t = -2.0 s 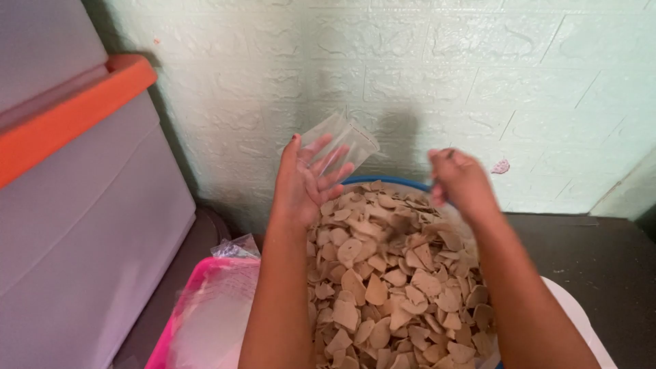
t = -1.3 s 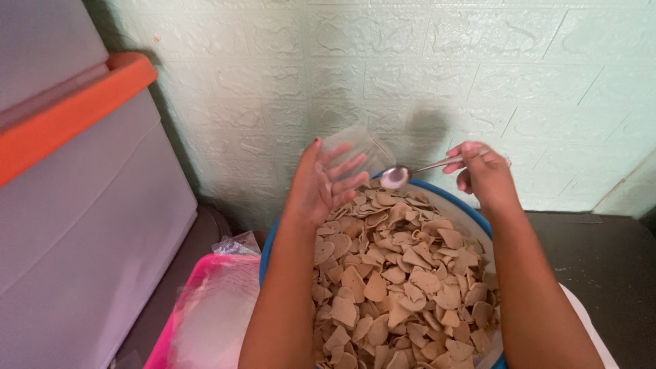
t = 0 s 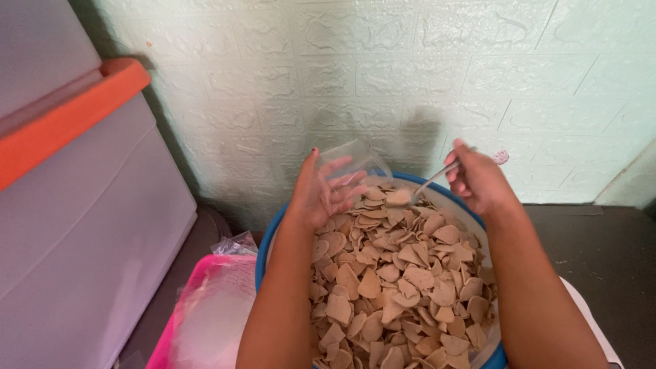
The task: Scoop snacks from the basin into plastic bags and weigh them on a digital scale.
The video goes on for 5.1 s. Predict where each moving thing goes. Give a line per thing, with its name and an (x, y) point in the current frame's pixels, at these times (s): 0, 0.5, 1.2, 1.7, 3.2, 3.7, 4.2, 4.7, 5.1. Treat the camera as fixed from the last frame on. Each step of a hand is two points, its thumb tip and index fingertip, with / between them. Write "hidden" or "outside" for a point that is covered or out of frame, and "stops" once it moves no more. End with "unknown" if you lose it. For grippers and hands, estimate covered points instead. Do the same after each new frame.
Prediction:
small clear plastic bag: (352, 172) (358, 178) (354, 177) (337, 160) (347, 167) (344, 167) stops
metal spoon: (433, 179) (433, 156) (435, 162) (414, 170) (408, 191) (413, 181) (423, 178) (437, 175) (440, 158)
left hand: (316, 149)/(351, 160) (329, 151)/(363, 165) (325, 150)/(361, 161) (295, 146)/(333, 146) (309, 145)/(344, 155) (307, 147)/(341, 155) (305, 148)/(338, 156) (304, 149)/(338, 156) (310, 150)/(343, 159)
right hand: (459, 141)/(446, 162) (479, 129)/(459, 146) (486, 128)/(456, 146) (441, 152)/(431, 161) (425, 162)/(418, 179) (438, 154)/(427, 169) (451, 148)/(435, 166) (469, 141)/(453, 161) (492, 131)/(464, 150)

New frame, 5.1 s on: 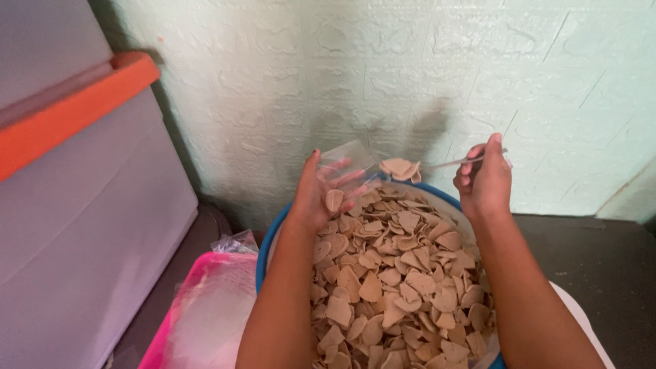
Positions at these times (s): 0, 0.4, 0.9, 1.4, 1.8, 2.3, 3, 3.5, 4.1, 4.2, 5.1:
small clear plastic bag: (348, 172) (362, 180) (322, 153) (291, 144) (298, 146) (302, 146) (312, 149) (322, 154) (327, 157) (329, 156) (349, 170)
metal spoon: (446, 164) (425, 169) (442, 145) (426, 174) (408, 186) (405, 190) (406, 199) (408, 198) (408, 201) (405, 199) (451, 154)
left hand: (317, 150)/(349, 161) (331, 154)/(365, 169) (282, 150)/(321, 147) (281, 146)/(283, 137) (297, 151)/(286, 139) (304, 153)/(292, 139) (314, 155)/(303, 142) (303, 149)/(313, 143) (299, 149)/(320, 145) (300, 149)/(322, 146) (315, 153)/(347, 155)
right hand: (499, 138)/(470, 156) (469, 137)/(443, 155) (499, 140)/(465, 141) (461, 143)/(443, 159) (438, 161)/(424, 173) (431, 165)/(418, 177) (425, 174)/(417, 187) (430, 170)/(420, 183) (428, 171)/(419, 186) (425, 168)/(417, 183) (500, 131)/(480, 147)

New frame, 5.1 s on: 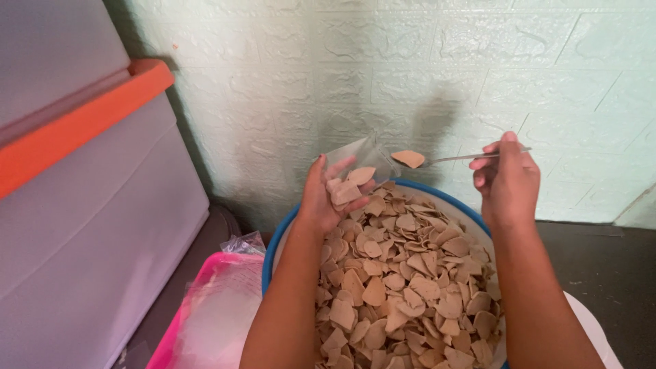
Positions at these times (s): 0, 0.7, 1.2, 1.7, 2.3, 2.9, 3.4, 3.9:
small clear plastic bag: (357, 173) (306, 153) (320, 153) (327, 155) (332, 155) (344, 166) (359, 173) (369, 177)
metal spoon: (459, 158) (461, 159) (441, 185) (422, 203) (423, 198) (453, 168) (455, 161) (445, 156)
left hand: (323, 156)/(355, 158) (273, 154)/(302, 140) (307, 152)/(312, 141) (309, 151)/(321, 140) (313, 151)/(327, 141) (317, 156)/(341, 151) (334, 158)/(361, 159) (344, 160)/(368, 160)
right hand: (510, 135)/(489, 151) (516, 142)/(489, 150) (476, 150)/(457, 171) (444, 175)/(434, 191) (444, 171)/(436, 185) (500, 146)/(475, 158) (508, 142)/(483, 155) (492, 144)/(474, 151)

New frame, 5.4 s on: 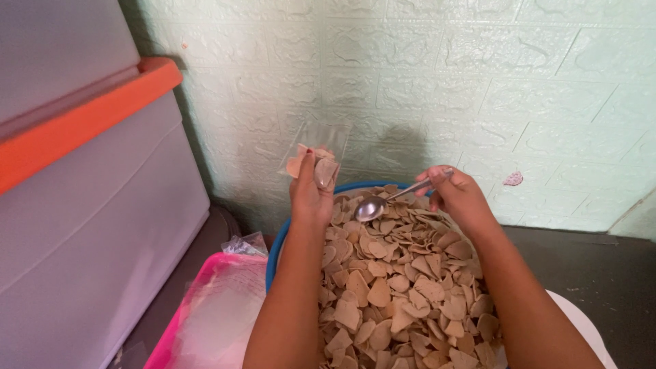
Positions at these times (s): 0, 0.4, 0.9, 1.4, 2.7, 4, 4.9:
small clear plastic bag: (317, 154) (321, 150) (326, 153) (332, 156) (368, 173) (346, 161) (346, 161)
metal spoon: (404, 192) (393, 202) (392, 214) (393, 212) (448, 152) (411, 203) (414, 200)
left hand: (311, 155)/(311, 151) (323, 158)/(316, 151) (320, 156)/(320, 149) (309, 151)/(325, 147) (340, 159)/(365, 163) (313, 151)/(333, 154) (313, 154)/(327, 155)
right hand: (434, 167)/(418, 180) (418, 177)/(407, 189) (410, 188)/(402, 204) (416, 186)/(407, 199) (495, 150)/(478, 151) (434, 173)/(422, 189) (439, 171)/(426, 186)

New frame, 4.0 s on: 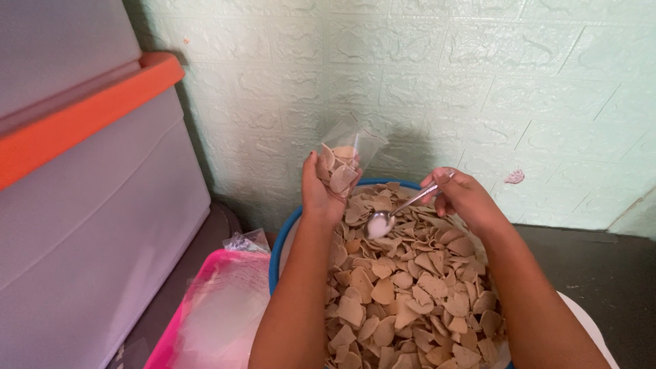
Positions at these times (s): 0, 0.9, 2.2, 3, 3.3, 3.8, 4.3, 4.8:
small clear plastic bag: (346, 158) (346, 157) (347, 158) (347, 159) (347, 160) (353, 170) (377, 173) (371, 165)
metal spoon: (412, 200) (415, 197) (416, 204) (413, 220) (413, 214) (450, 165) (437, 161) (462, 147)
left hand: (313, 148)/(334, 150) (314, 150)/(328, 151) (316, 152)/(331, 153) (315, 152)/(337, 153) (314, 151)/(336, 154) (329, 157)/(346, 161) (355, 159)/(372, 160) (339, 158)/(363, 153)
right hand: (436, 170)/(423, 186) (440, 168)/(427, 183) (441, 176)/(428, 191) (433, 186)/(426, 202) (436, 180)/(428, 194) (498, 146)/(476, 159) (471, 146)/(458, 156) (504, 146)/(488, 149)

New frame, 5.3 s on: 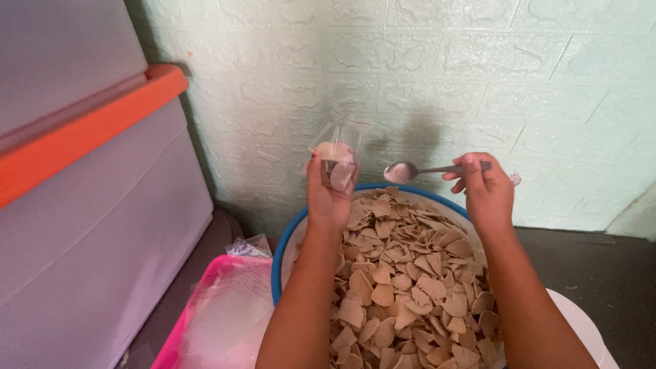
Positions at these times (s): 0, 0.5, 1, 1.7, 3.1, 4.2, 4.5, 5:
small clear plastic bag: (337, 156) (325, 158) (330, 157) (338, 156) (351, 173) (380, 184) (380, 182) (381, 188)
metal spoon: (438, 170) (430, 193) (394, 197) (410, 209) (456, 174) (440, 164) (444, 169) (452, 169)
left hand: (315, 152)/(328, 149) (321, 158)/(320, 157) (319, 155)/(323, 153) (321, 155)/(332, 153) (325, 161)/(341, 165) (359, 163)/(374, 172) (354, 167)/(366, 171) (358, 167)/(364, 173)
right hand: (471, 155)/(456, 164) (463, 162)/(446, 176) (416, 182)/(406, 190) (429, 182)/(420, 198) (499, 154)/(477, 167) (474, 152)/(458, 160) (485, 154)/(467, 165) (496, 153)/(477, 164)

